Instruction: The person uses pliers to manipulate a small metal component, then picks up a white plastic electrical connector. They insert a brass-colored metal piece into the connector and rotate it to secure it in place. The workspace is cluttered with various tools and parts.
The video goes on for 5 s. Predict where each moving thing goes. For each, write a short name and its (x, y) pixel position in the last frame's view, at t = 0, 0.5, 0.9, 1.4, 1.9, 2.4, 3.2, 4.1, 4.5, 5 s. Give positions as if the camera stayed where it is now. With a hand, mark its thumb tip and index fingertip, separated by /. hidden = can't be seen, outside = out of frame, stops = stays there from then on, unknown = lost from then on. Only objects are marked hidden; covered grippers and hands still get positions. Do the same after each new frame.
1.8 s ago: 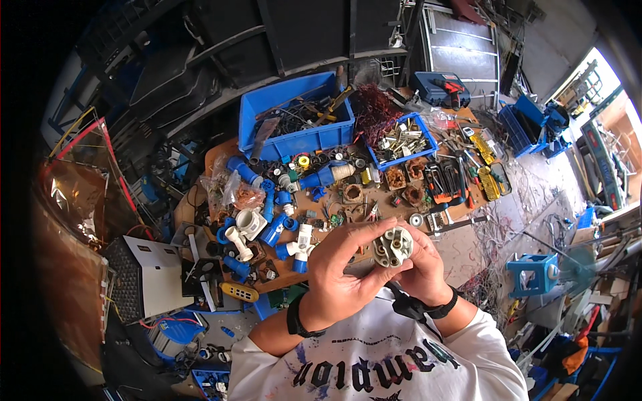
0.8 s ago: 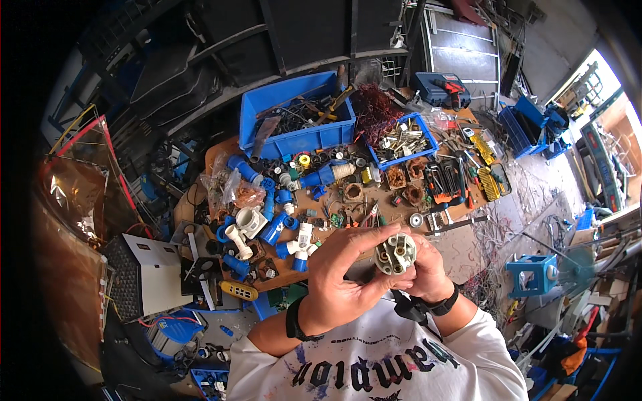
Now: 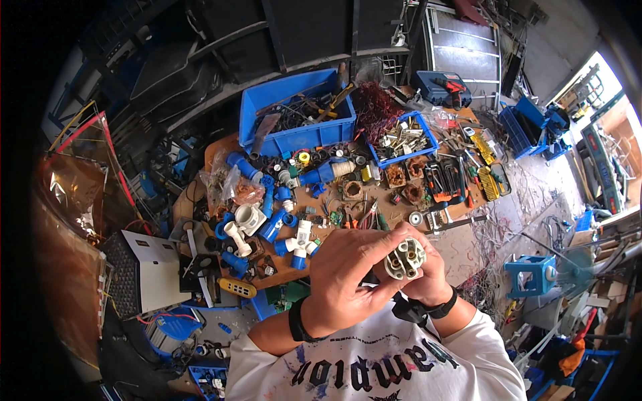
white plastic connector with brass pins: (404, 259) (405, 265) (406, 267) (400, 265) (399, 263) (401, 266) (402, 271) (403, 282) (398, 291) (422, 288)
left hand: (408, 271)/(404, 230) (402, 275)/(408, 236) (408, 278)/(404, 238) (408, 279)/(398, 234) (409, 278)/(398, 231) (409, 281)/(399, 235) (410, 284)/(402, 241) (409, 296)/(405, 254) (400, 299)/(404, 263) (428, 303)/(425, 264)
right hand: (410, 240)/(389, 235) (413, 243)/(388, 241) (411, 243)/(388, 243) (403, 256)/(388, 245) (396, 256)/(397, 249) (394, 257)/(398, 248) (391, 256)/(394, 247) (397, 272)/(395, 254) (399, 272)/(395, 256) (419, 267)/(418, 258)

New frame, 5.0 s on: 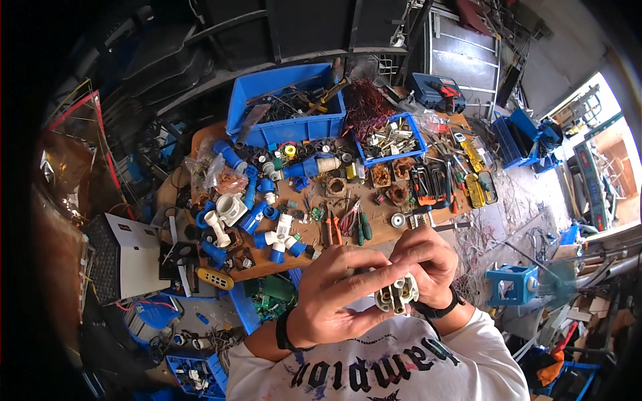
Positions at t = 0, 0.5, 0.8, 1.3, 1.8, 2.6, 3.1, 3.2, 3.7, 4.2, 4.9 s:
white plastic connector with brass pins: (396, 293) (475, 281) (487, 280) (498, 272) (505, 274) stops
left hand: (401, 309)/(400, 269) (467, 292)/(496, 260) (479, 286)/(507, 261) (488, 275)/(515, 256) (498, 277)/(523, 262) (494, 276)/(519, 256) (494, 278)/(518, 260) (494, 278)/(518, 260) (495, 277)/(518, 258) (502, 278)/(519, 253) (508, 280)/(517, 251)
right hand: (394, 272)/(394, 261) (469, 262)/(473, 249) (482, 255)/(479, 246) (497, 243)/(491, 241) (503, 244)/(497, 243) (503, 241)/(498, 240) (507, 243)/(496, 245) (505, 244)/(495, 247) (506, 244)/(498, 245) (499, 247)/(492, 244) (500, 258)/(497, 253)

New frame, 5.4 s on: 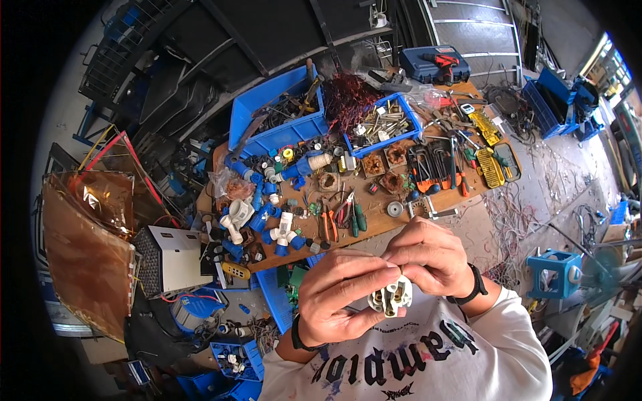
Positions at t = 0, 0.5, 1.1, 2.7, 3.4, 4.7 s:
white plastic connector with brass pins: (390, 295) (388, 289) (386, 300) (386, 309) (384, 303) (394, 306)
left hand: (404, 305)/(397, 268) (403, 299)/(392, 262) (401, 309)/(391, 271) (428, 310)/(406, 289) (426, 302)/(403, 287) (428, 302)/(410, 292)

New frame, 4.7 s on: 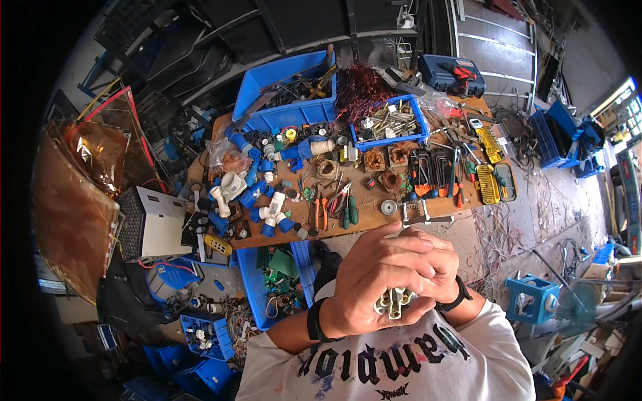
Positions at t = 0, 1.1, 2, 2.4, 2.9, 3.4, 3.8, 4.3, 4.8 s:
white plastic connector with brass pins: (393, 300) (391, 305) (394, 310) (391, 311) (383, 309) (341, 301) (277, 274) (227, 250) (210, 244)
left hand: (429, 300)/(416, 286) (428, 305)/(414, 291) (436, 311)/(419, 295) (431, 316)/(418, 294) (420, 338)/(406, 288) (374, 325)/(356, 281) (295, 299)/(285, 254) (237, 271)/(222, 232) (222, 249)/(206, 232)
right hand: (397, 262)/(395, 262) (395, 274)/(383, 253) (401, 274)/(398, 266) (408, 283)/(388, 259) (395, 284)/(392, 265) (362, 285)/(345, 255) (301, 266)/(300, 258) (247, 247)/(250, 229) (228, 240)/(232, 235)

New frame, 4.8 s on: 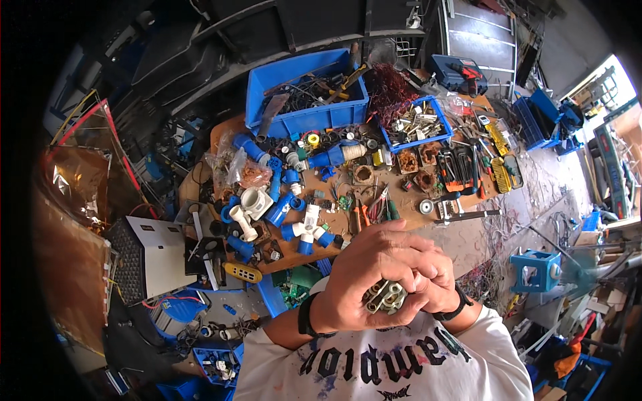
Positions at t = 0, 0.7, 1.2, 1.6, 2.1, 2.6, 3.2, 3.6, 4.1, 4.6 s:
white plastic connector with brass pins: (384, 296) (383, 301) (383, 304) (383, 309) (378, 302) (372, 315) (377, 314) (377, 318) (379, 305) (383, 308)
left hand: (422, 296)/(411, 284) (423, 300)/(413, 287) (421, 300)/(408, 291) (417, 305)/(407, 298) (412, 302)/(402, 295) (411, 313)/(399, 302) (412, 311)/(400, 305) (412, 316)/(402, 308) (411, 299)/(402, 292) (418, 299)/(408, 292)
right hand: (408, 283)/(392, 275) (404, 302)/(405, 262) (394, 294)/(400, 279) (394, 288)/(403, 283) (400, 298)/(408, 285) (392, 299)/(407, 292) (394, 299)/(407, 296) (388, 306)/(406, 300) (385, 287)/(386, 274) (391, 284)/(378, 265)

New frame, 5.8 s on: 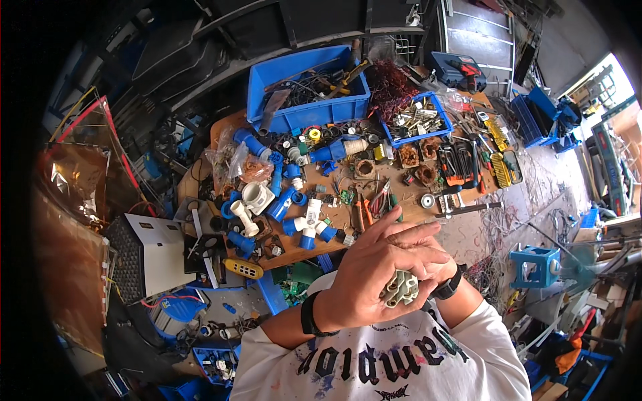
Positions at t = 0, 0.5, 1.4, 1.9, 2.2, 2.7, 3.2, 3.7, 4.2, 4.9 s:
right hand: (391, 256)/(372, 236) (403, 258)/(376, 229) (399, 257)/(380, 237) (401, 262)/(382, 240) (396, 260)/(379, 240) (384, 273)/(377, 247) (388, 270)/(377, 249) (389, 277)/(379, 260) (383, 276)/(373, 264) (385, 276)/(375, 264)

